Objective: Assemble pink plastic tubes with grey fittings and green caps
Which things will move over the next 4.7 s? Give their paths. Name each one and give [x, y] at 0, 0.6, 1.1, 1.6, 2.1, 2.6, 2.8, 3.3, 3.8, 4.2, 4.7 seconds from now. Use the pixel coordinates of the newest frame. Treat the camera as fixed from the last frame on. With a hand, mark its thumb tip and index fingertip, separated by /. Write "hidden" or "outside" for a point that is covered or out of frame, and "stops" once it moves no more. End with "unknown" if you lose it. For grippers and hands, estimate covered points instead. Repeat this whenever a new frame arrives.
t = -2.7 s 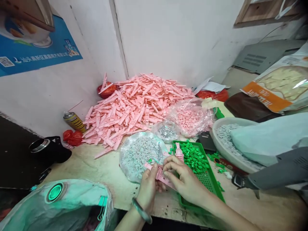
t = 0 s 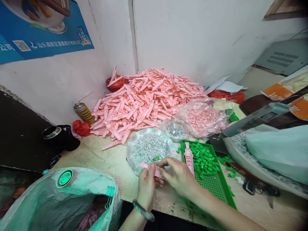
pink plastic tube half: [157, 171] [160, 174] [164, 186] [168, 191] [165, 186] [172, 179] [173, 180] [170, 175] [168, 173] [167, 172] [171, 170]
pink plastic tube half: [189, 159] [189, 159] [189, 159] [189, 159] [190, 158] [190, 165] [180, 176] [172, 171] [169, 171] [168, 170] [172, 169]
left hand: [156, 162]/[158, 167] [160, 165]/[162, 168] [155, 167]/[158, 168] [171, 178]/[169, 166] [164, 170]/[162, 167] [168, 167]/[163, 165] [170, 167]/[167, 162] [165, 167]/[166, 163] [166, 163]/[167, 164] [167, 161]/[166, 164] [162, 160]/[162, 158]
right hand: [163, 166]/[161, 168] [168, 182]/[161, 183] [172, 159]/[167, 159] [163, 169]/[165, 174] [183, 161]/[185, 152] [192, 162]/[186, 155] [182, 169]/[174, 167] [175, 175]/[169, 167] [174, 178]/[167, 171] [172, 177]/[164, 171] [175, 174]/[178, 180]

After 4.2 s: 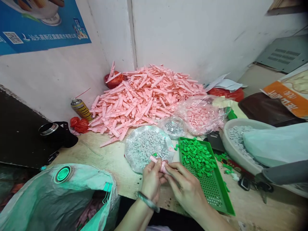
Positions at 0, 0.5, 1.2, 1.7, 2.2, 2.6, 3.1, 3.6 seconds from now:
pink plastic tube half: [164, 168] [167, 167] [170, 171] [164, 171] [160, 164] [159, 166] [162, 163] [159, 156]
pink plastic tube half: [164, 166] [169, 165] [176, 168] [172, 168] [165, 162] [165, 164] [169, 163] [166, 153]
left hand: [164, 157]/[163, 160] [159, 156]/[159, 154] [157, 163]/[157, 153] [151, 161]/[151, 155] [153, 155]/[153, 152] [158, 162]/[152, 154] [159, 162]/[152, 150] [159, 155]/[150, 147]
right hand: [169, 173]/[161, 167] [171, 170]/[174, 176] [176, 178]/[174, 176] [171, 176]/[168, 175] [174, 161]/[172, 173] [177, 164]/[171, 166] [191, 115]/[192, 112] [186, 128]/[181, 126]

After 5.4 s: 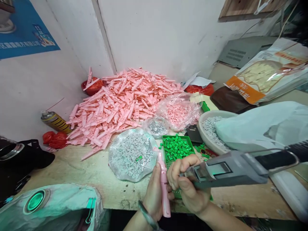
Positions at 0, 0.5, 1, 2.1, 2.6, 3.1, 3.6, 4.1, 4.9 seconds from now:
pink plastic tube half: hidden hidden [163, 184] [155, 179] [157, 179] [156, 178] [155, 177] [154, 178] [153, 177]
pink plastic tube half: hidden hidden [163, 184] [155, 179] [157, 179] [156, 178] [155, 177] [154, 178] [153, 177]
grey electric screwdriver: [224, 171] [241, 172] [261, 173] [221, 109] stops
small green plastic cap: hidden hidden hidden hidden [161, 169] [162, 170] [160, 171] [159, 173] [159, 184]

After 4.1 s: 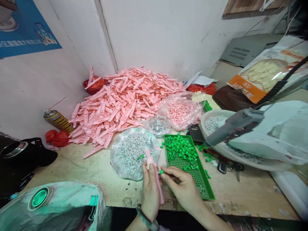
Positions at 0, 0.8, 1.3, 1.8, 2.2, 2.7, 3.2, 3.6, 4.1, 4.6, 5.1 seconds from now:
pink plastic tube half: [156, 176] [155, 175] [127, 191] hidden hidden hidden hidden hidden hidden hidden hidden
pink plastic tube half: [156, 176] [155, 175] [127, 191] hidden hidden hidden hidden hidden hidden hidden hidden
pink plastic tube half: hidden hidden hidden hidden hidden [150, 172] [149, 175] [145, 176] [139, 174] [141, 172] [142, 171]
small green plastic cap: [161, 172] [162, 183] [125, 207] hidden hidden hidden hidden hidden hidden hidden hidden
left hand: [153, 164]/[149, 160] [169, 180]/[158, 165] [130, 213]/[135, 186] [105, 174]/[102, 175] [115, 104]/[113, 103] [144, 160]/[145, 163] [149, 165]/[152, 168] [136, 166]/[140, 168] [137, 165]/[139, 168] [134, 165]/[137, 164] [141, 163]/[143, 163]
right hand: [161, 174]/[157, 170] [161, 163]/[157, 166] [149, 164]/[146, 160] [158, 128]/[156, 129] [157, 127]/[155, 130] [149, 163]/[148, 167] [153, 173]/[149, 179] [143, 153]/[143, 155] [146, 180]/[138, 183] [145, 149]/[143, 152] [145, 169]/[142, 173]

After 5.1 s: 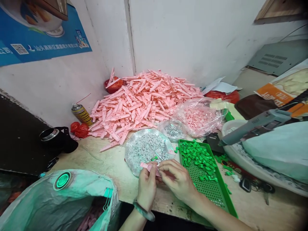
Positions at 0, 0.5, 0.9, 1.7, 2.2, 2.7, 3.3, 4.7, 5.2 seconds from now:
pink plastic tube half: [157, 171] [151, 173] [164, 187] [158, 188] [154, 170] [146, 172] [159, 168] [154, 157] [158, 156]
pink plastic tube half: hidden hidden hidden hidden [139, 156] [136, 152] [159, 166] [155, 156] [158, 155]
left hand: [157, 163]/[158, 164] [150, 166]/[149, 166] [159, 175]/[158, 168] [155, 170]/[154, 165] [147, 161]/[146, 158] [139, 164]/[138, 161] [152, 164]/[154, 161] [145, 150]/[146, 147] unknown
right hand: [161, 170]/[158, 173] [162, 184]/[151, 175] [169, 155]/[165, 156] [147, 131]/[140, 124] [151, 144]/[144, 141] [141, 149]/[136, 149] [162, 170]/[156, 162] [189, 111]/[191, 109] [171, 143]/[168, 136]

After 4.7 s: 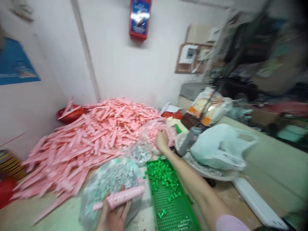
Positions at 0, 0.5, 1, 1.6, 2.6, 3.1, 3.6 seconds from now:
pink plastic tube half: [120, 198] [123, 196] [125, 194] [140, 217] [139, 223] [134, 216] [134, 215]
pink plastic tube half: [120, 197] [123, 195] [125, 192] [140, 217] [139, 223] [134, 216] [134, 215]
small green plastic cap: hidden hidden hidden hidden [144, 213] [145, 221] [143, 221]
right hand: [150, 135]/[151, 132] [138, 172]/[135, 165] [144, 187]/[143, 182] [163, 204]/[153, 200] [144, 215]/[138, 213] [140, 217]/[137, 216] [140, 217]/[136, 219]

